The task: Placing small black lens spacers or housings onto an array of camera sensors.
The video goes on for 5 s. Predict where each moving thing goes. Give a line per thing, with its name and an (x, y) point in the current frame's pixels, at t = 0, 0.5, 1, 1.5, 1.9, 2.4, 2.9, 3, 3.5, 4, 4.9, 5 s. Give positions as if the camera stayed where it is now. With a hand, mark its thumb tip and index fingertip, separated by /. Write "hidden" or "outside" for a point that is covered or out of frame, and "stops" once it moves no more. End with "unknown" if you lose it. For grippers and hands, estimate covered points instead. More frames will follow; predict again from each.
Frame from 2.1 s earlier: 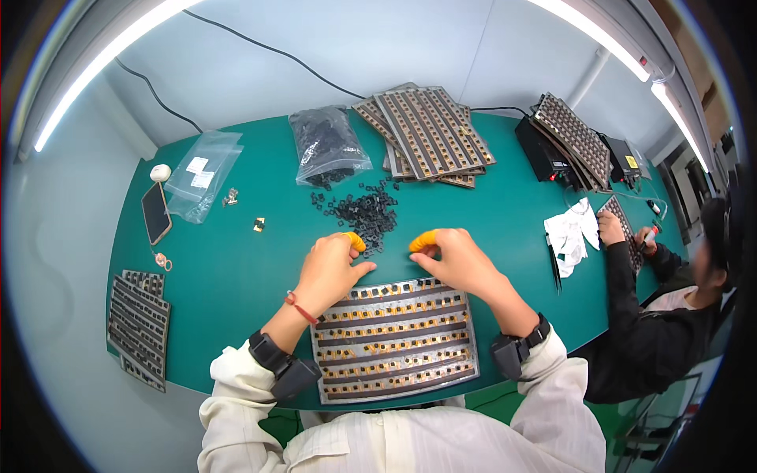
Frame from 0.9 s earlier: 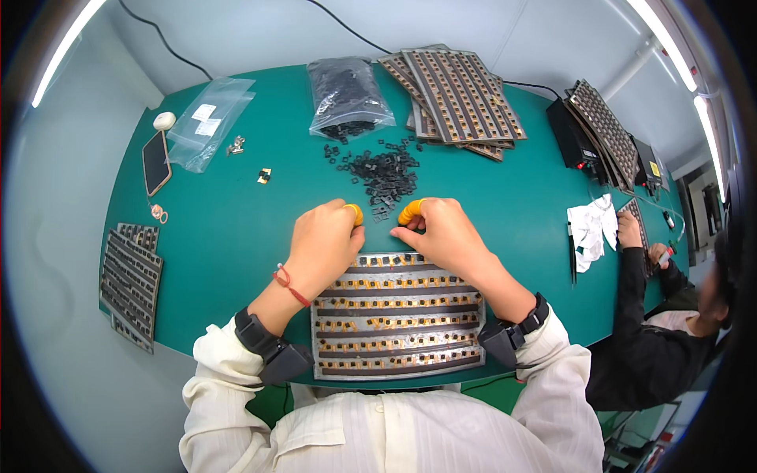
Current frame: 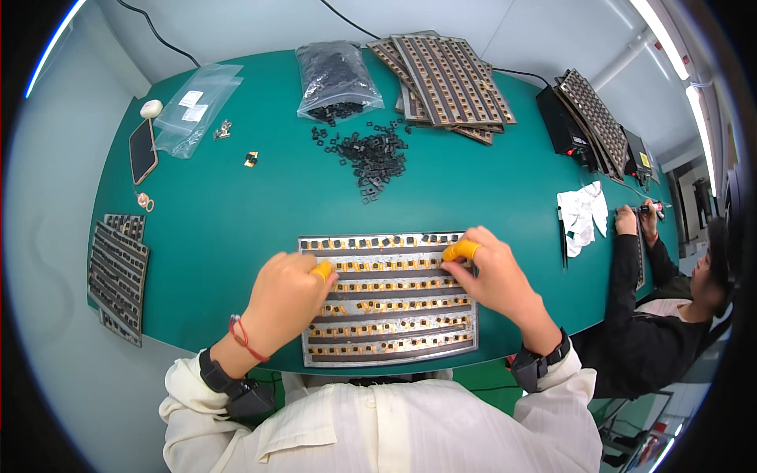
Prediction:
small black square lens spacer: (444, 261) (431, 271) hidden hidden hidden hidden hidden hidden hidden hidden hidden hidden
small black square lens spacer: hidden hidden hidden (346, 208) (347, 207) (342, 221) (343, 266) hidden hidden hidden hidden hidden
small black square lens spacer: hidden hidden hidden (381, 215) (383, 210) (397, 214) (435, 268) (426, 264) hidden hidden hidden hidden
left hand: (335, 284)/(318, 282) (344, 262)/(319, 257) (358, 216)/(347, 213) (341, 215)/(338, 199) (344, 210)/(342, 205) (341, 226)/(337, 221) (345, 274)/(329, 272) (348, 290)/(324, 291) (362, 217)/(351, 201) (350, 212)/(340, 208) (338, 205)/(332, 199) (338, 206)/(331, 200)
right hand: (447, 266)/(452, 257) (433, 281)/(442, 272) (411, 232)/(419, 228) (386, 216)/(387, 207) (388, 214)/(388, 201) (403, 220)/(406, 212) (440, 275)/(443, 265) (431, 271)/(435, 261) (417, 281)/(446, 284) (389, 201)/(399, 191) (409, 203)/(412, 197) (412, 202)/(414, 194)

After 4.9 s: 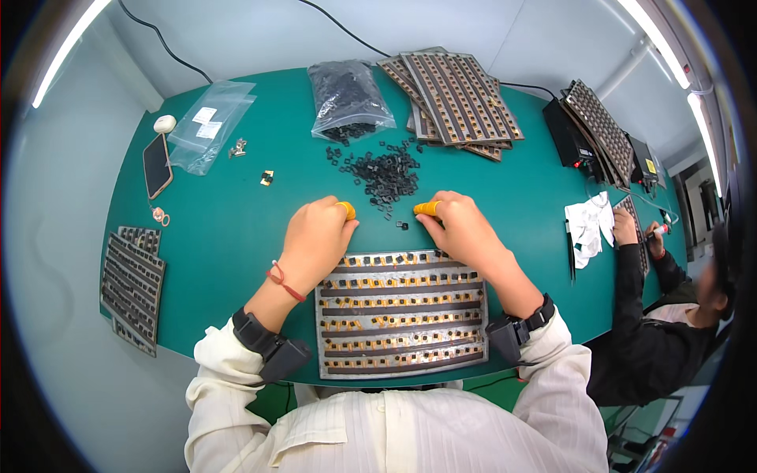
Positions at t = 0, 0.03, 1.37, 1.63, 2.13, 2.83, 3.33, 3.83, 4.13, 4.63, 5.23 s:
small black square lens spacer: (405, 226) (405, 226) (407, 231) (409, 231) (426, 280) hidden hidden hidden hidden hidden hidden
small black square lens spacer: hidden hidden (396, 224) (396, 224) (396, 224) (396, 224) (396, 224) (367, 230) (363, 230) (380, 280) hidden
small black square lens spacer: hidden hidden hidden hidden hidden hidden hidden (392, 227) (391, 223) (412, 246) (409, 281)
left hand: (352, 222)/(346, 216) (352, 223)/(345, 217) (350, 231)/(344, 226) (366, 276)/(361, 268) (377, 305)/(355, 304) (396, 236)/(389, 227) (347, 220)/(345, 209) (361, 232)/(360, 226) (364, 231)/(357, 226) (378, 287)/(371, 282) (388, 311)/(364, 316)
right hand: (420, 220)/(424, 213) (423, 219)/(426, 211) (413, 236)/(412, 225) (413, 233)/(415, 223) (431, 285)/(433, 275) (411, 301)/(439, 300) (397, 229)/(408, 217) (405, 220)/(408, 209) (395, 228)/(397, 219) (415, 252)/(420, 243) (415, 287)/(421, 279)

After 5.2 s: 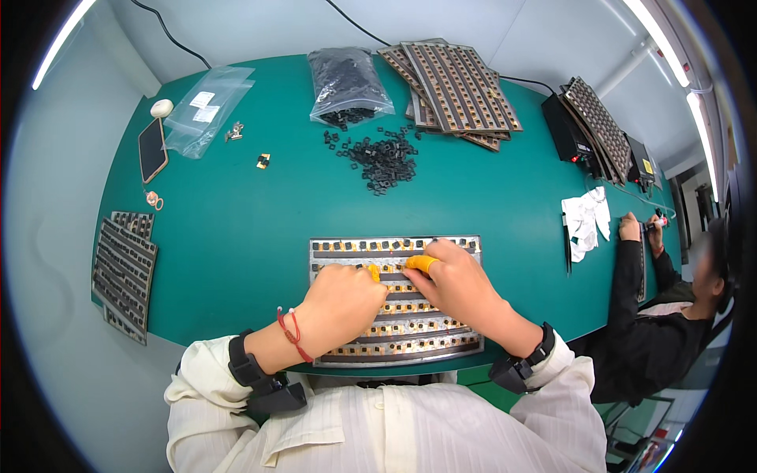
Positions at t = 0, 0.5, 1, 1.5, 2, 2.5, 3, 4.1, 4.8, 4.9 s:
small black square lens spacer: hidden hidden (356, 208) (356, 208) (386, 269) hidden hidden hidden hidden hidden
small black square lens spacer: hidden hidden (383, 197) (384, 212) (392, 222) (395, 269) hidden hidden hidden hidden
left hand: (383, 299)/(359, 303) (380, 200)/(363, 189) (340, 203)/(338, 196) (355, 208)/(348, 203) (385, 273)/(372, 270) (388, 296)/(371, 301) (372, 215)/(360, 209) (369, 229)/(355, 221) (311, 266)/(307, 255) (309, 281)/(305, 272)
right hand: (410, 274)/(417, 267) (409, 254)/(420, 250) (386, 198)/(393, 187) (389, 214)/(393, 203) (397, 226)/(400, 217) (400, 275)/(407, 267) (411, 293)/(421, 290) (417, 196)/(413, 188) (388, 220)/(387, 208) (388, 222)/(389, 212)

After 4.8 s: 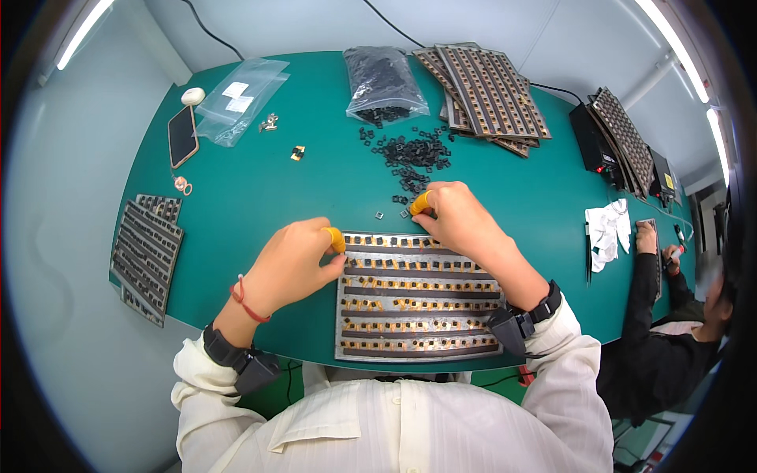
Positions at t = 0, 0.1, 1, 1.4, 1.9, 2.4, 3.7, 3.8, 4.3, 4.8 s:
small black square lens spacer: (412, 215) (410, 217) (500, 286) (492, 285) hidden hidden hidden hidden hidden hidden
small black square lens spacer: (380, 215) (380, 215) (380, 215) (380, 215) (380, 215) (380, 215) (372, 211) (372, 211) (354, 282) (366, 283)
small black square lens spacer: hidden hidden hidden hidden hidden hidden hidden (430, 216) (427, 219) (465, 249)
left hand: (340, 259)/(337, 249) (337, 274)/(333, 265) (328, 320)/(327, 319) (349, 302)/(325, 308) (333, 250)/(311, 255) (337, 230)/(333, 218) (366, 212)/(369, 204) (369, 214)/(367, 207) (351, 287)/(347, 277) (360, 290)/(357, 282)
right hand: (418, 219)/(417, 208) (417, 221)/(418, 212) (503, 291)/(507, 284) (494, 289)/(501, 284) (496, 298)/(504, 309) (494, 303)/(508, 314) (439, 215)/(441, 208) (434, 220)/(437, 210) (430, 219)/(433, 211) (471, 253)/(473, 244)

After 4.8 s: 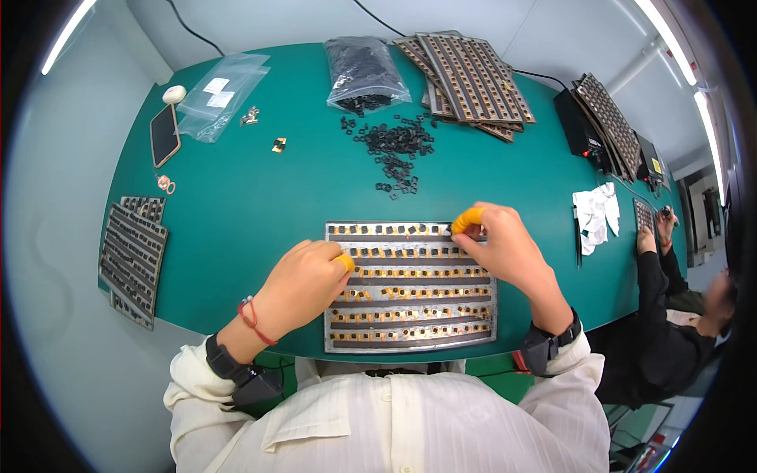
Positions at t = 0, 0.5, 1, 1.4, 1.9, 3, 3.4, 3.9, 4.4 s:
small black square lens spacer: (452, 234) (473, 273) hidden hidden hidden hidden hidden hidden hidden
small black square lens spacer: hidden hidden hidden (384, 192) hidden (360, 227) (360, 271) hidden hidden
small black square lens spacer: hidden hidden hidden hidden hidden (416, 218) (480, 262) (464, 275) hidden
left hand: (347, 280)/(343, 273) (346, 301)/(317, 299) (360, 222)/(354, 205) (382, 196)/(374, 181) (367, 192)/(359, 189) (359, 234)/(355, 226) (355, 280)/(351, 273) (357, 293)/(328, 290) (380, 197)/(368, 189)
right hand: (458, 238)/(459, 229) (479, 280)/(479, 271) (466, 293)/(485, 299) (468, 290)/(487, 301) (460, 242)/(470, 241) (424, 221)/(426, 211) (483, 268)/(488, 258) (464, 283)/(474, 280) (458, 268)/(478, 267)

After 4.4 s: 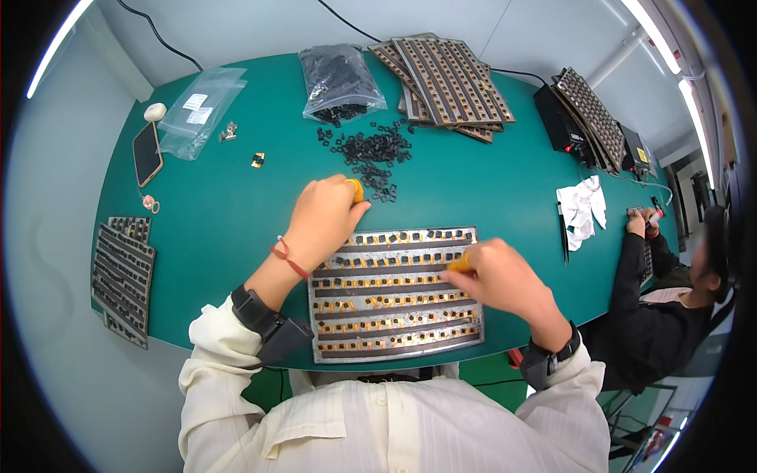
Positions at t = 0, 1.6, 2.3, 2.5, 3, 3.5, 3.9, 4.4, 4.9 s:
small black square lens spacer: hidden (391, 206) (439, 276) (438, 282) hidden hidden hidden hidden hidden
small black square lens spacer: hidden hidden hidden hidden hidden (391, 203) (398, 208) (403, 208) (430, 280)
left hand: (363, 207)/(350, 199) (341, 265)/(336, 258) (359, 310)/(323, 309) (353, 302)/(311, 301) (377, 202)/(368, 192) (342, 210)/(339, 204) (345, 210)/(338, 203) (358, 284)/(354, 277) (370, 308)/(349, 307)
right hand: (444, 274)/(464, 271) (393, 208)/(398, 199) (444, 283)/(449, 276) (443, 292)/(453, 288) (435, 284)/(461, 280) (393, 209)/(401, 202) (417, 199)/(419, 191) (404, 210)/(409, 202) (436, 285)/(439, 277)

